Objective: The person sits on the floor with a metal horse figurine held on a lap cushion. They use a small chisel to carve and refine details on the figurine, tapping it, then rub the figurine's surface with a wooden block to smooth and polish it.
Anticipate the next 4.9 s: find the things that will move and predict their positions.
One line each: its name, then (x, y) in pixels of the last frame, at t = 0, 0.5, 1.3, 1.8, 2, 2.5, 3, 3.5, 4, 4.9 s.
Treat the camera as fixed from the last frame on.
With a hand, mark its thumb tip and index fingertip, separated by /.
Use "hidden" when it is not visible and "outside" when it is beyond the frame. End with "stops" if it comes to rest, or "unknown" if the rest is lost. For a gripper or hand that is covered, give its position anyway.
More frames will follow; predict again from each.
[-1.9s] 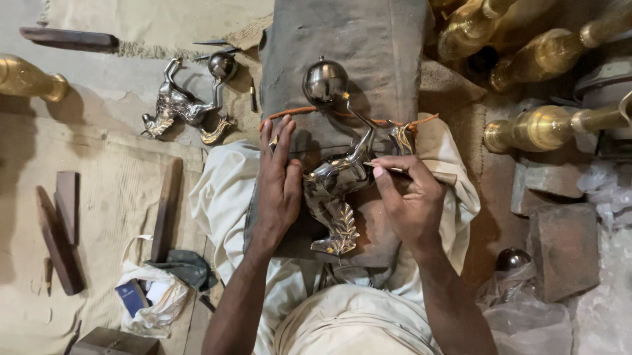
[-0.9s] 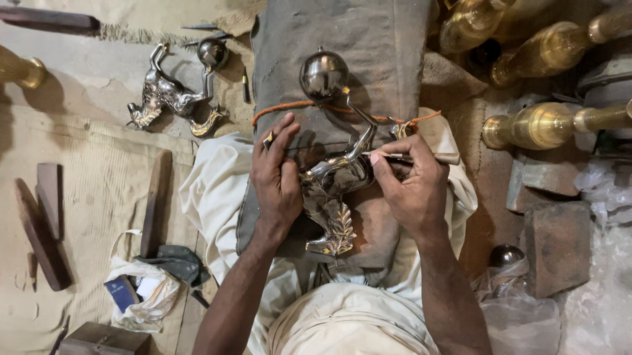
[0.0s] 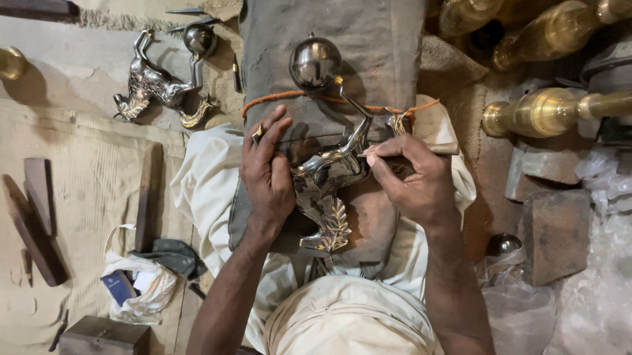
metal horse figurine on a ball: (330, 169) (329, 171) (333, 171) (332, 168) (333, 169) (329, 170) (325, 167) (330, 168) (328, 170) (349, 166)
small metal chisel: (409, 151) (414, 154) (415, 171) (416, 171) (417, 171) (371, 191) (366, 190) (370, 189) (371, 173) (374, 146)
orange cord: (339, 101) (339, 101) (339, 101) (339, 101) (339, 101) (339, 101) (339, 101) (339, 101) (339, 101) (324, 96)
left hand: (277, 158)/(285, 123) (276, 159)/(286, 124) (276, 158)/(287, 126) (275, 160)/(287, 126) (276, 159)/(288, 125) (281, 154)/(284, 116) (283, 153)/(286, 116) (284, 152)/(287, 116) (322, 263)/(332, 235) (342, 181)/(338, 146)
right hand: (370, 157)/(375, 152) (374, 164)/(377, 159) (378, 181)/(386, 177) (380, 186)/(384, 180) (384, 185)/(388, 179) (338, 198)/(340, 193) (336, 195)/(338, 192) (338, 198)/(342, 194) (383, 247)/(367, 225) (396, 125)/(381, 103)

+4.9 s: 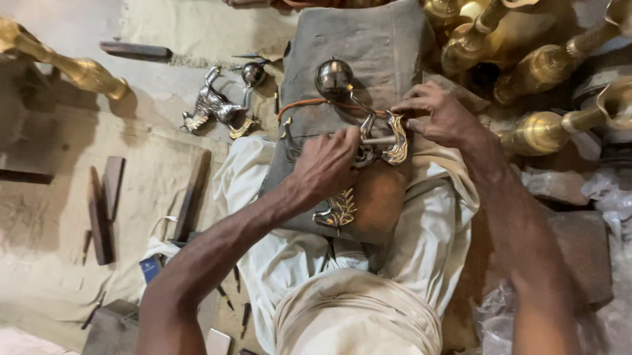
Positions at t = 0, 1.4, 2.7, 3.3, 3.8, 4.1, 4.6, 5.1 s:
metal horse figurine on a ball: (357, 158) (337, 191) stops
small metal chisel: (377, 141) hidden (295, 111) (298, 113) (255, 141) (300, 174) (267, 186) (285, 187)
long wooden block: hidden hidden hidden hidden hidden hidden (478, 218) (356, 165)
orange cord: (341, 105) (354, 150) (385, 150) (383, 140) (374, 143) stops
left hand: (351, 170)/(349, 140) (287, 140)/(282, 137) (325, 130)/(304, 115) (328, 128)/(302, 124) (263, 165)/(268, 152) (304, 199)/(309, 176) (284, 203)/(275, 177) (303, 203)/(283, 175)
right hand: (395, 124)/(383, 106) (413, 160)/(411, 146) (471, 202)/(450, 167) (424, 142)/(456, 135) (453, 253)/(460, 253) (456, 241)/(463, 238) (439, 254)/(462, 225) (399, 189)/(382, 144)

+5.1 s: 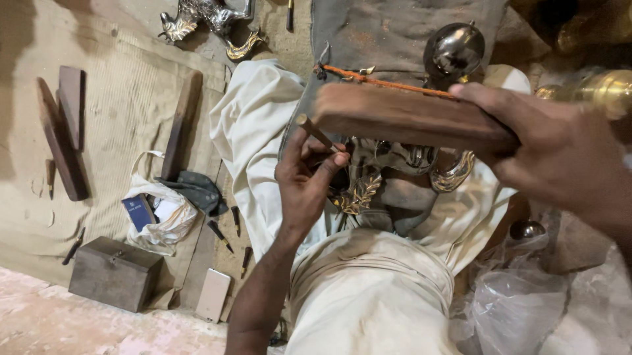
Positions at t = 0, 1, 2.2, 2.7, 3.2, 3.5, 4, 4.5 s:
small metal chisel: (320, 135) (334, 160) (332, 147) (351, 152) (392, 162) (396, 175) (380, 152) (392, 164)
long wooden block: (417, 116) (390, 118) (361, 102) (426, 126) (478, 180) (457, 201) (472, 177) (540, 157)
left hand: (342, 157)/(319, 119) (347, 165)/(343, 141) (351, 165)/(329, 134) (349, 167)/(353, 132) (360, 173)/(392, 150) (366, 179)/(408, 169) (364, 173)/(393, 144) (372, 176)/(400, 152)
right hand: (469, 154)/(463, 93) (489, 124)/(438, 69) (464, 124)/(418, 62) (507, 163)/(479, 98) (474, 210)/(502, 169) (463, 228)/(498, 198) (469, 211)/(499, 189) (504, 168)/(530, 155)

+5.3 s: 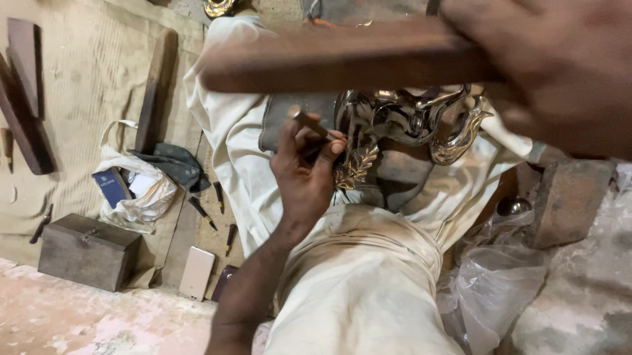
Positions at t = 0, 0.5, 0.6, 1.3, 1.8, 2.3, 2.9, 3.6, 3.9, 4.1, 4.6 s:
small metal chisel: (314, 126) (325, 122) (325, 120) (338, 119) (346, 112) (359, 107) (398, 133) (402, 143) (363, 121) (349, 115) (315, 137)
long wooden block: (351, 59) (342, 77) (347, 72) (393, 67) (416, 38) (448, 98) (487, 147) (483, 155) (450, 94) (439, 38) (360, 87)
left hand: (339, 142)/(316, 114) (342, 133)/(319, 107) (344, 130)/(317, 101) (348, 133)/(331, 104) (352, 136)/(340, 95) (362, 137)/(363, 97) (351, 145)/(404, 126) (355, 147)/(405, 139) (343, 144)/(365, 117) (341, 145)/(346, 103) (336, 145)/(303, 120)
right hand: (491, 72)/(452, 39) (478, 65)/(428, 21) (478, 59)/(432, 20) (511, 69)/(474, 21) (513, 97)/(506, 33) (513, 148)/(523, 93) (478, 187)/(507, 161) (492, 164)/(515, 148) (526, 134)/(519, 73) (540, 107)/(497, 60) (467, 71)/(408, 41)

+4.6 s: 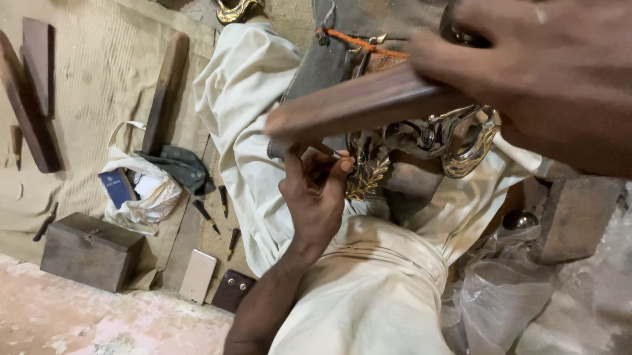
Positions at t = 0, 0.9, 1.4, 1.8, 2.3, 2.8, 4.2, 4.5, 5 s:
small metal chisel: (326, 150) hidden hidden (383, 129) (434, 149) (433, 190) (340, 130) (351, 135) hidden
long wooden block: (375, 103) (377, 117) (432, 101) (497, 127) (553, 167) (467, 212) (512, 122) (461, 60) (395, 127)
left hand: (347, 159)/(315, 132) (359, 151)/(315, 134) (367, 144)/(352, 113) (371, 153)/(393, 108) (393, 162)/(441, 131) (399, 163)/(445, 177) (359, 154)/(343, 111) (359, 151)/(349, 114) (358, 162)/(327, 144)
right hand: (485, 92)/(427, 60) (479, 94)/(452, 42) (564, 104)/(538, 70) (534, 165)/(555, 131) (481, 200)/(515, 175) (447, 216)/(473, 214) (516, 158)/(557, 125) (539, 109)/(549, 55) (526, 100)/(509, 54)

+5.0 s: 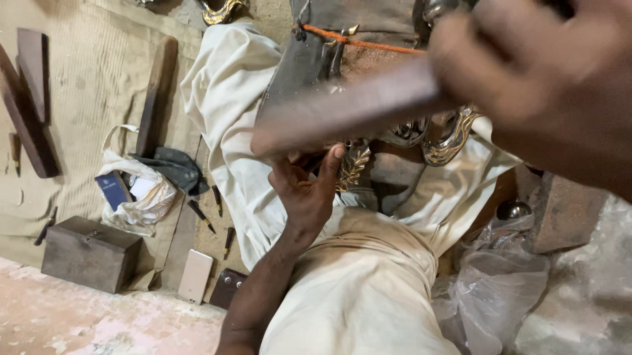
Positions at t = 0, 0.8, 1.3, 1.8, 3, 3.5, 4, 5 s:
small metal chisel: hidden hidden (360, 112) (402, 144) (398, 142) (390, 116) (316, 101) (354, 112)
long wooden block: (360, 110) (383, 108) (467, 78) (450, 163) (480, 167) (477, 147) (413, 69) (470, 107)
left hand: (337, 151)/(306, 134) (336, 147)/(325, 127) (352, 140)/(360, 103) (374, 150)/(414, 127) (365, 131)/(419, 132) (345, 120)/(397, 113) (339, 112)/(320, 97) (331, 123)/(359, 102)
right hand: (481, 78)/(457, 32) (497, 69)/(512, 24) (529, 126)/(546, 94) (465, 186)/(489, 173) (462, 196)/(505, 186) (476, 182)/(515, 153) (508, 113)/(502, 61) (518, 171)/(531, 120)

